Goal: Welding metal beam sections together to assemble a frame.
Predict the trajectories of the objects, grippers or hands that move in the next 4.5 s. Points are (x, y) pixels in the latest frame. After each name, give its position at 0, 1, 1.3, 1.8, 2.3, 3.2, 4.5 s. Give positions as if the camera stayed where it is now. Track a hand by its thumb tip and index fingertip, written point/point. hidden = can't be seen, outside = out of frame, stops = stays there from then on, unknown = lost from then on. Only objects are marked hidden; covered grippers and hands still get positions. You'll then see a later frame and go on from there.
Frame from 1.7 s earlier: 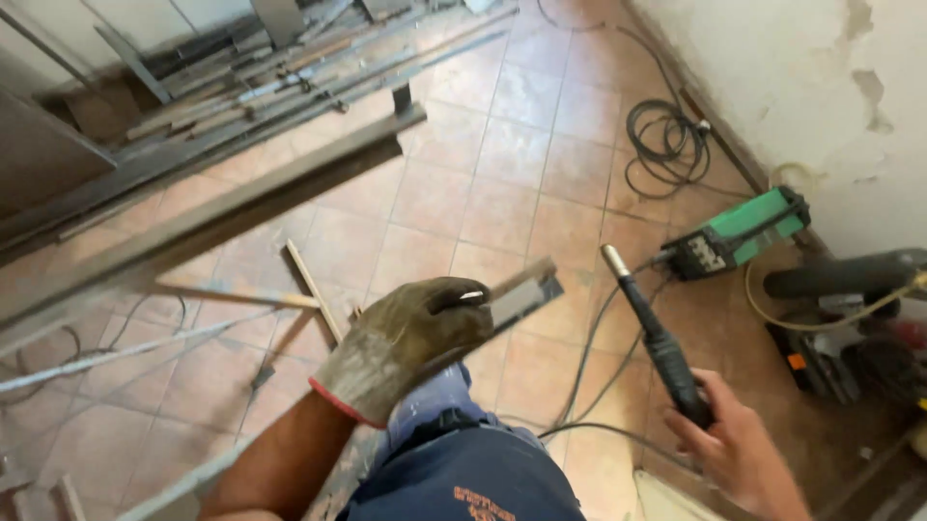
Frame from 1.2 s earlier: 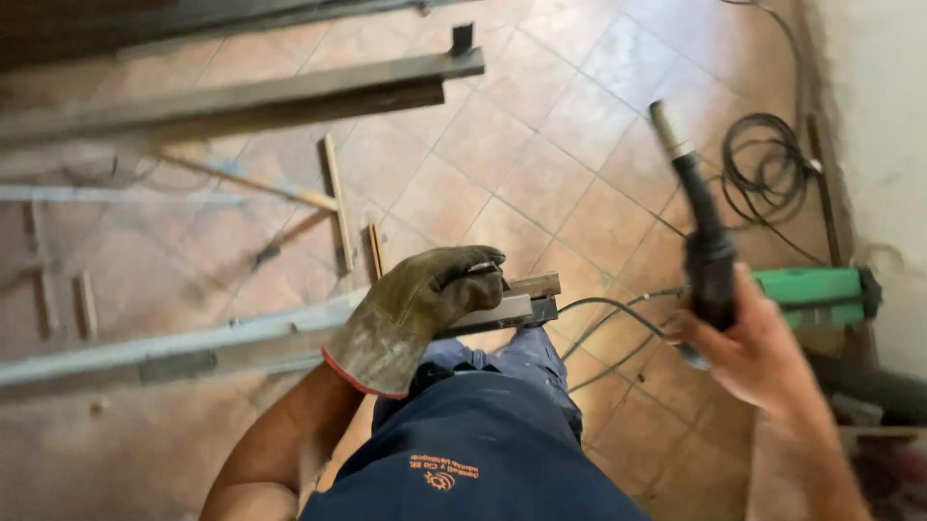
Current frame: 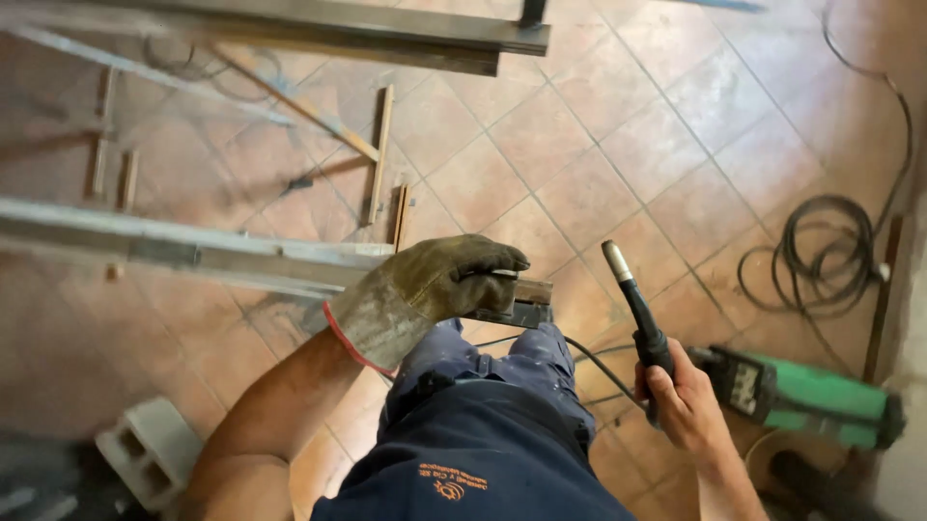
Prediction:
black MIG welding torch: (650, 342) (650, 267) (624, 251) (617, 244) (610, 246) stops
small steel plate: (504, 274) (508, 289) (512, 281) (529, 276) (533, 281) (533, 286) (526, 283)
left hand: (495, 274)/(523, 261) (514, 272)/(521, 282) (510, 278)/(532, 269) (527, 273)/(541, 253) (532, 265)/(543, 247) (526, 261)/(531, 243) (522, 264)/(522, 245)
right hand: (653, 363)/(643, 366) (676, 273)/(662, 281) (647, 243)/(655, 270) (630, 231)/(648, 259) (626, 232)/(645, 258) (618, 237)/(642, 260) (615, 235)/(639, 258)

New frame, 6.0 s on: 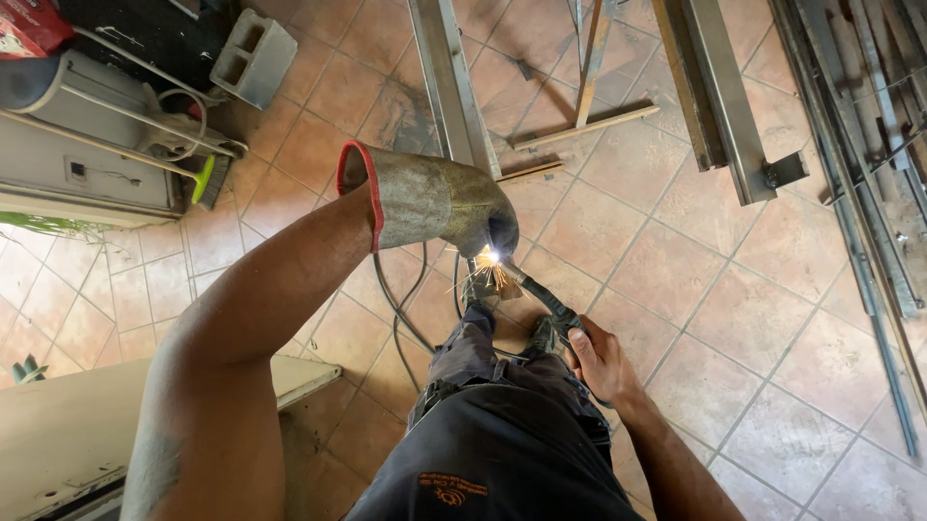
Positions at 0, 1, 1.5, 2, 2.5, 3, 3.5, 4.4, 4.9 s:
black MIG welding torch: (563, 316) (564, 316) (564, 316) (568, 316) (569, 316) (580, 321) (579, 331) (474, 393) (429, 377)
small steel plate: (490, 245) (489, 244) (487, 247) (489, 247) (491, 247) (493, 246) (467, 247) stops
left hand: (499, 249)/(515, 240) (488, 264)/(503, 250) (492, 266)/(507, 249) (478, 280)/(495, 260) (480, 281)/(495, 260) (484, 281)/(499, 258) (461, 225)/(496, 196) (429, 184)/(391, 184) (342, 180)/(397, 149)
right hand: (577, 323)/(567, 353) (578, 322)/(565, 350) (578, 321)/(567, 352) (572, 324)/(575, 360) (574, 324)/(575, 360) (586, 330)/(576, 359) (583, 344)/(568, 362) (459, 404)/(467, 403) (407, 394)/(438, 390)

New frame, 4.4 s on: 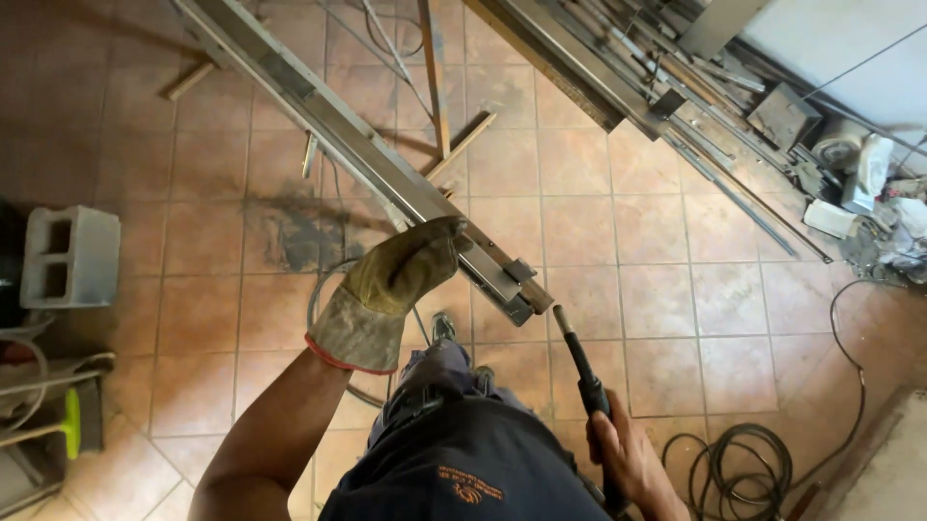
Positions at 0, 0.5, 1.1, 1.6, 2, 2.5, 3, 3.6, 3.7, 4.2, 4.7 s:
black MIG welding torch: (589, 386) (546, 401) (491, 384) (497, 380) (497, 385) (497, 364) stops
left hand: (472, 230)/(432, 251) (438, 257)/(465, 206) (464, 274)/(477, 232) (463, 254)/(485, 238) (468, 254)/(486, 233) (468, 250)/(486, 231) (478, 288)/(518, 200) (490, 271)/(531, 256) (490, 271)/(531, 256) (468, 282)/(531, 236) (476, 290)/(519, 263)
right hand: (592, 402)/(584, 401) (544, 428)/(558, 408) (481, 410)/(506, 398) (486, 403)/(513, 393) (486, 407)/(512, 396) (488, 386)/(514, 380) (481, 388)/(508, 383) (481, 385)/(508, 384) (481, 385)/(508, 385) (483, 380)/(509, 378) (479, 380)/(508, 376)

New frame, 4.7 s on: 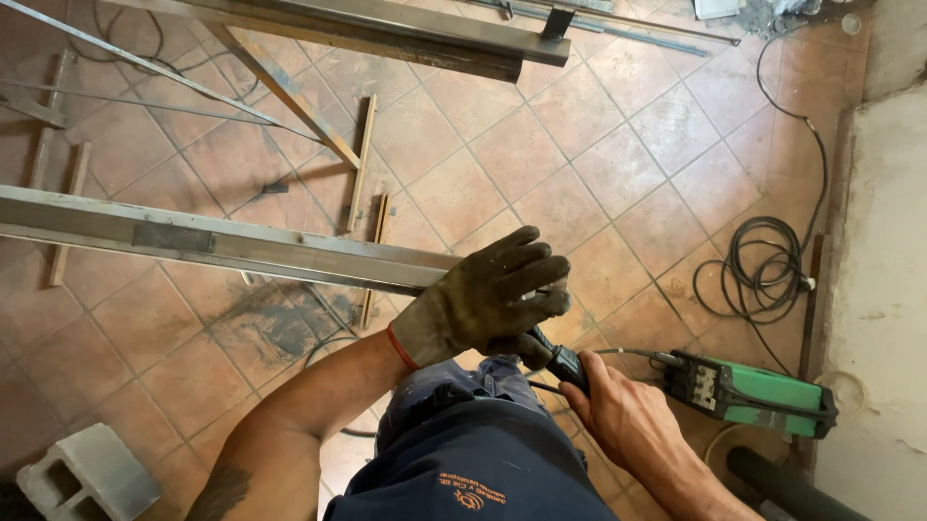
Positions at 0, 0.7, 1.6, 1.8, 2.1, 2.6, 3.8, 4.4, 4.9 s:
black MIG welding torch: (559, 360) (554, 363) (569, 342) (563, 354) (560, 354) (565, 348) (561, 359) (571, 339) (563, 355)
left hand: (544, 357)/(561, 301) (561, 332)/(551, 313) (563, 352)/(556, 306) (556, 312)/(557, 310) (556, 317)/(550, 310) (550, 318)/(547, 308) (559, 352)/(556, 320) (574, 360)/(560, 309) (553, 354)/(556, 318)
right hand: (562, 387)/(581, 365) (554, 392)/(576, 365) (579, 369)/(598, 360) (570, 381)/(594, 363) (567, 384)/(587, 363) (574, 376)/(588, 355) (562, 385)/(588, 366) (581, 363)/(600, 361) (567, 382)/(592, 353)

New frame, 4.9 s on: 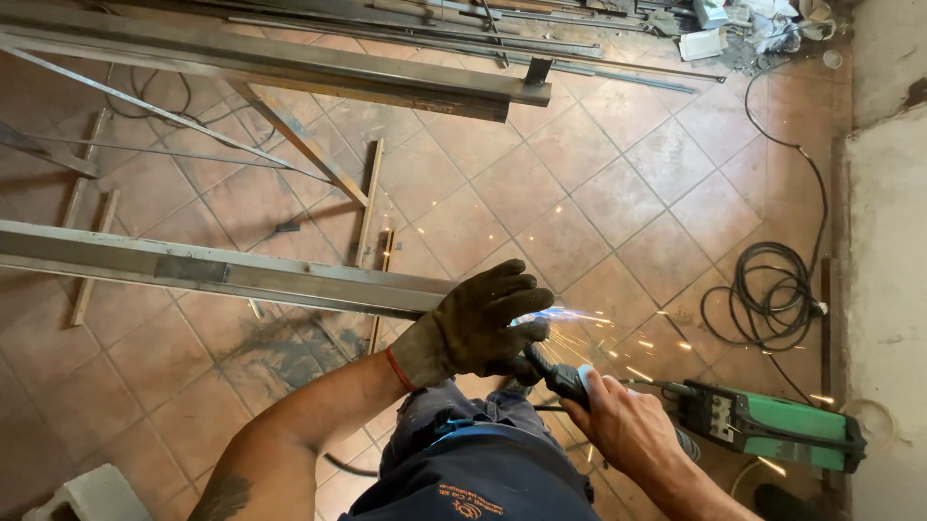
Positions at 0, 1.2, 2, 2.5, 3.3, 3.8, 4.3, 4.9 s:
black MIG welding torch: (559, 378) (576, 367) (581, 363) (582, 358) (575, 367) (579, 361) (578, 367) (584, 355)
left hand: (538, 368)/(541, 334) (546, 388)/(528, 313) (578, 360)/(559, 310) (577, 353)/(557, 315) (523, 354)/(513, 299) (506, 359)/(492, 291) (577, 357)/(560, 315) (576, 336)/(562, 307)
right hand: (564, 404)/(588, 375) (588, 392)/(596, 360) (586, 386)/(603, 362) (590, 376)/(603, 363) (587, 393)/(590, 356) (589, 388)/(596, 357) (584, 391)/(597, 360) (591, 374)/(603, 357)

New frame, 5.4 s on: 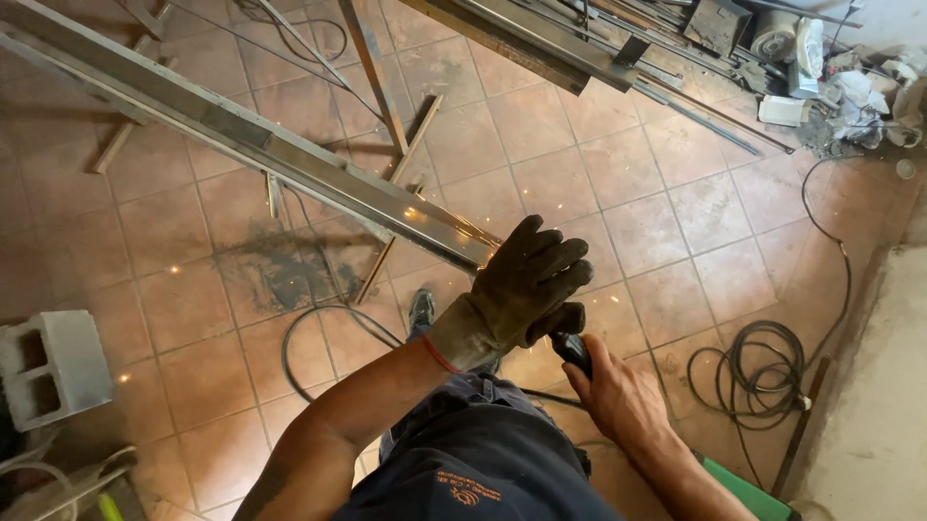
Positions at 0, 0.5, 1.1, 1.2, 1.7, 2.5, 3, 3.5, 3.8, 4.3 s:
black MIG welding torch: (568, 346) (577, 343) (579, 345) (582, 342) (592, 323) (571, 345) (580, 343) (577, 343) (570, 347) (587, 338)
left hand: (583, 315)/(584, 265) (501, 245)/(522, 212) (597, 300)/(594, 269) (594, 294)/(592, 269) (603, 296)/(588, 274) (587, 293)/(591, 272) (493, 250)/(517, 220) (587, 280)/(586, 266) (581, 277)/(586, 268) (588, 297)/(590, 270)
right hand: (568, 370)/(583, 341) (582, 366)/(595, 347) (580, 366)/(604, 356) (583, 362)/(606, 352) (596, 341)/(614, 353) (570, 368)/(590, 355) (585, 365)/(595, 349) (580, 365)/(601, 358) (568, 373)/(595, 362) (588, 351)/(603, 352)

